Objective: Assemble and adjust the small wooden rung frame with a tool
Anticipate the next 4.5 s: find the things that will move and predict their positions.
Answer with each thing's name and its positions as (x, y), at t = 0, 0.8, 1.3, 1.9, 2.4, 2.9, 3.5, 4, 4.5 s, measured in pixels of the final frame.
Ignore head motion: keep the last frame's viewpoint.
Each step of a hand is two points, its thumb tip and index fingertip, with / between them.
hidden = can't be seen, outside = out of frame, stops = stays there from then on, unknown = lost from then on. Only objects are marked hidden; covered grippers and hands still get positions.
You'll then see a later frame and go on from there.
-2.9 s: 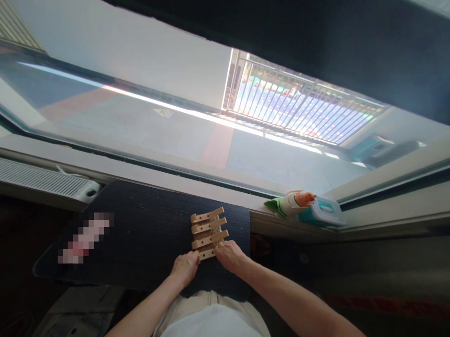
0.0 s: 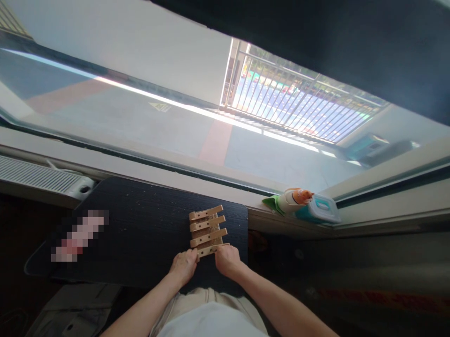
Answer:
right hand: (219, 256)/(218, 258) (221, 253)/(221, 254) (218, 253)/(216, 255) (221, 250)/(220, 250) (219, 257)/(217, 258) (215, 251)/(214, 252) (219, 252)/(221, 256) (218, 253)/(216, 254) (221, 252)/(219, 247)

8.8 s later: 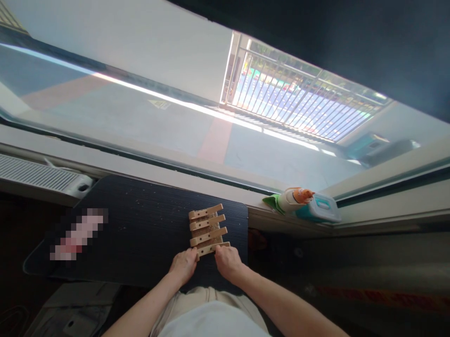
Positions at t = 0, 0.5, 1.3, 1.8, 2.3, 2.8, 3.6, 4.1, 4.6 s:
small wooden rung frame: (207, 229) (208, 230) (208, 226) (193, 231) (193, 223) (194, 223) (195, 225) (208, 234) (205, 235)
black-handled screwdriver: hidden hidden (234, 233) (219, 219) (222, 212) (209, 214) (212, 212) (226, 237) hidden
left hand: (194, 260)/(197, 256) (194, 258)/(196, 258) (196, 249)/(194, 248) (182, 221)/(183, 223) (190, 224)/(182, 210) (192, 220)/(189, 211) (192, 222)/(191, 217) (191, 255)/(194, 252) (187, 257)/(194, 253)
right hand: (219, 253)/(217, 253) (217, 254)/(215, 256) (233, 239)/(231, 233) (212, 225)/(214, 227) (214, 215)/(215, 220) (210, 216)/(207, 216) (209, 217)/(209, 216) (231, 247)/(227, 243) (214, 257)/(213, 258)

